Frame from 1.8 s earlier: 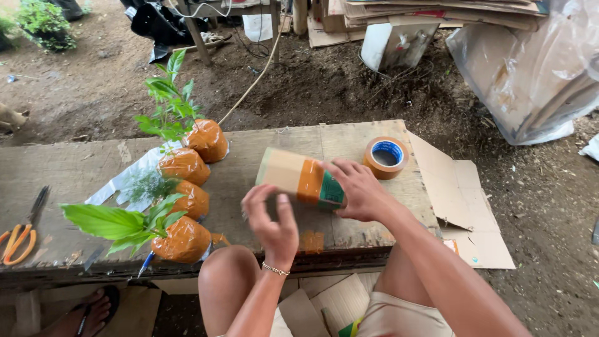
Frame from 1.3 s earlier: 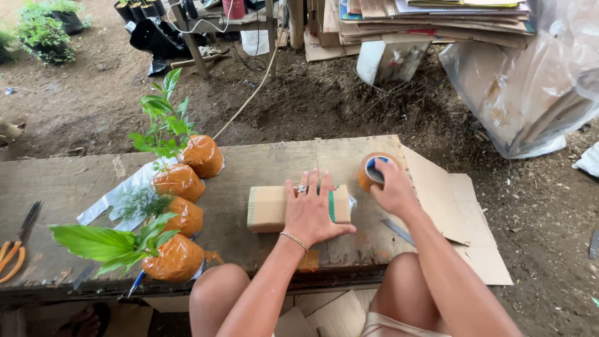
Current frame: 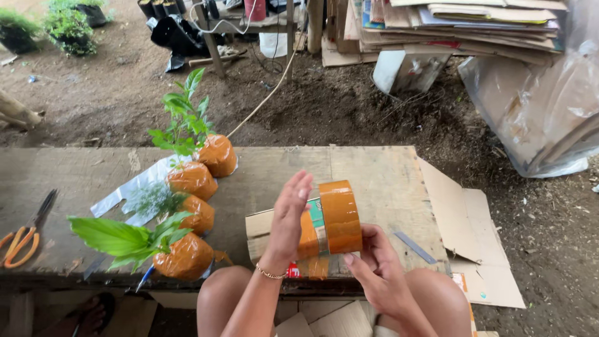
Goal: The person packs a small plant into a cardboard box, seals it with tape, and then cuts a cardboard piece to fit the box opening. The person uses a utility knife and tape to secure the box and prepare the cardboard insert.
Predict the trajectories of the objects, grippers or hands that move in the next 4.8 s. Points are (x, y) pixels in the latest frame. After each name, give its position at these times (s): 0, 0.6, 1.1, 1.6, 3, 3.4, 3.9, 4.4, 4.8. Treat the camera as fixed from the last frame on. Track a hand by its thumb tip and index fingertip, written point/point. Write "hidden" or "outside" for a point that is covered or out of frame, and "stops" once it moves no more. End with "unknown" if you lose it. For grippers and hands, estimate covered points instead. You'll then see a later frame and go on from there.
roll of orange packing tape: (341, 217) (329, 229) (327, 235) (347, 236) outside outside (322, 312) (330, 300) (332, 294)
left hand: (302, 191)/(305, 175) (336, 218)/(319, 195) (330, 220)/(320, 199) (340, 241)/(328, 203) (329, 303)/(328, 308) (319, 286)/(316, 289) (305, 294)/(309, 291) (328, 318)/(319, 284) (327, 309)/(316, 286)
right hand: (347, 257)/(350, 231) (346, 244)/(339, 227) (335, 264)/(329, 238) (338, 266)/(344, 246) outside outside outside/(339, 328) outside/(342, 320) (347, 331)/(346, 313)

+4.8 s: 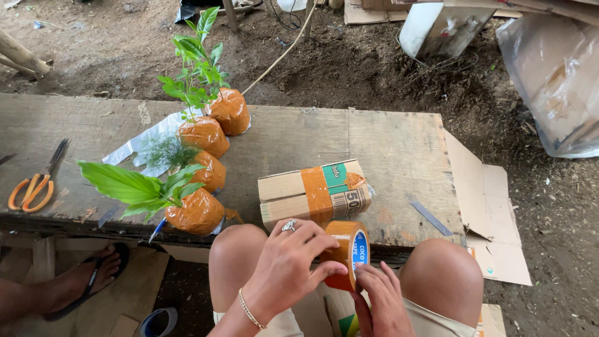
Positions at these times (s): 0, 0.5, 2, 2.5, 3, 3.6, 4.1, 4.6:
roll of orange packing tape: (346, 256) (346, 258) outside outside outside outside (370, 329) (354, 331)
left hand: (343, 269)/(332, 246) (328, 245)/(325, 243) (358, 228)/(330, 243) (424, 226)/(396, 225) (334, 242)/(322, 242) (326, 243)/(321, 257) (327, 258)/(385, 300) (335, 285)/(338, 285)
right hand: (357, 293)/(358, 275) (356, 292)/(356, 274) (359, 325)/(354, 328) outside outside/(383, 328) outside/(377, 332) (354, 305)/(362, 275) (353, 320)/(361, 292)

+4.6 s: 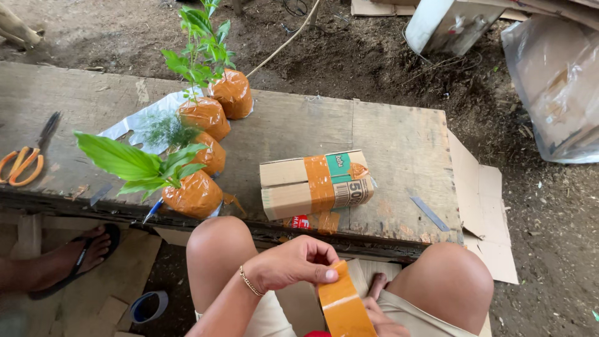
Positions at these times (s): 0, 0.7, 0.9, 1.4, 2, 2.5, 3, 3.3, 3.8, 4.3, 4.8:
small taped cardboard box: (316, 184) (316, 184) (316, 184) (316, 184) (316, 184) (318, 183) (330, 217) (332, 221) stops
roll of orange packing tape: (349, 320) (332, 293) (329, 290) (365, 283) (375, 218) (375, 217) (373, 282) (382, 302) (445, 284) (400, 287) (389, 273)
left hand: (334, 274)/(336, 274) (337, 232)/(314, 242) (333, 224)/(316, 231) (351, 164)/(335, 177) (370, 110)/(350, 130) (357, 114)/(357, 130) (395, 166)/(387, 193) (401, 189)/(388, 208) (460, 139)/(422, 157) (382, 165)/(374, 176) (389, 150)/(356, 173)
right hand: (348, 309)/(357, 283) (345, 319)/(347, 303) (338, 317)/(341, 301) (356, 271)/(357, 268) (369, 210)/(375, 197) (380, 214)/(384, 203) (372, 279)/(389, 264) (380, 302)/(395, 285) (451, 273)/(453, 261) (392, 280)/(395, 286) (381, 266)/(386, 269)

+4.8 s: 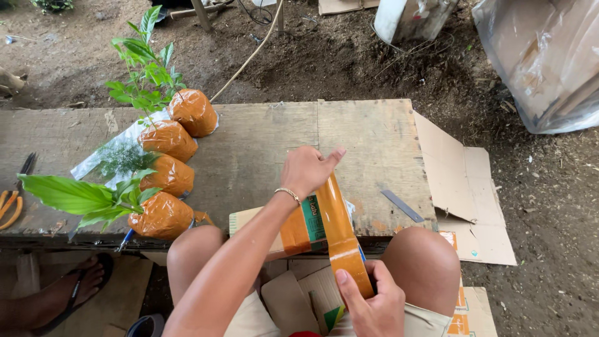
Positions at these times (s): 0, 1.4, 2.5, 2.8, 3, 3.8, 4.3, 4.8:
small taped cardboard box: (292, 228) (294, 229) (294, 228) (292, 232) (292, 231) (290, 229) (291, 207) (289, 175)
roll of orange packing tape: (353, 276) (355, 277) (358, 282) (357, 279) (356, 278) (356, 276) (342, 227) (332, 153)
left hand: (344, 150)/(315, 176) (350, 164)/(322, 176) (345, 152)/(329, 158) (347, 179)/(314, 204) (356, 184)/(318, 206) (330, 204)/(328, 179) (285, 221)/(299, 170) (310, 208)/(307, 144)
right hand: (342, 271)/(351, 272) (351, 267)/(355, 267) (355, 275)/(360, 274) (356, 275)/(358, 273) (355, 272)/(358, 269) (357, 270)/(359, 268) (340, 219)/(341, 211) (327, 119)/(320, 140)

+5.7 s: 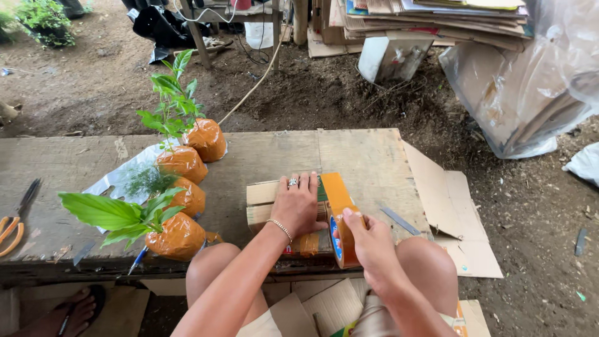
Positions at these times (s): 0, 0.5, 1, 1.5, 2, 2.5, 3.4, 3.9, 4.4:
small taped cardboard box: (298, 203) (297, 202) (301, 220) (298, 204) (299, 202) (299, 199) (301, 204) (301, 202) (301, 218)
roll of orange packing tape: (347, 239) (346, 255) (358, 243) (347, 197) (351, 218) (346, 249) (347, 202) (351, 243) (356, 248)
left hand: (326, 228)/(311, 170) (320, 230)/(312, 171) (325, 232)/(309, 207) (325, 202)/(311, 180) (325, 225)/(316, 172) (322, 223)/(312, 169) (319, 242)/(317, 180) (323, 230)/(316, 174) (326, 239)/(315, 195)
right hand: (347, 212)/(339, 224) (346, 238)/(340, 246) (357, 216)/(348, 228) (340, 163)/(332, 180) (352, 194)/(341, 204) (349, 225)/(340, 236) (348, 172)/(339, 187) (352, 224)/(345, 230) (360, 222)/(351, 229)

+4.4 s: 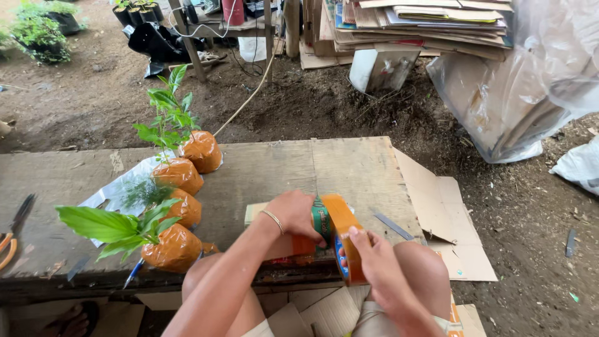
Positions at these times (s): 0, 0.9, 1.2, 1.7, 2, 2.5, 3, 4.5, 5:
small taped cardboard box: (296, 227) (293, 217) (294, 217) (291, 229) (291, 214) (291, 212) (291, 235) (291, 226) (290, 214)
roll of orange packing tape: (351, 256) (345, 255) (339, 273) (343, 242) (336, 210) (340, 262) (344, 243) (340, 236) (340, 229)
left hand: (321, 248)/(309, 204) (316, 242)/(313, 188) (315, 239)/(313, 188) (317, 235)/(314, 212) (313, 250)/(307, 187) (313, 236)/(305, 183) (313, 244)/(304, 219) (314, 235)/(306, 212) (314, 242)/(308, 186)
right hand: (354, 229)/(345, 237) (350, 233)/(340, 242) (345, 256)/(335, 264) (346, 221)/(335, 227) (342, 200)/(333, 204) (341, 247)/(334, 250) (349, 227)/(344, 227) (345, 217)/(337, 217) (346, 220)/(339, 220)

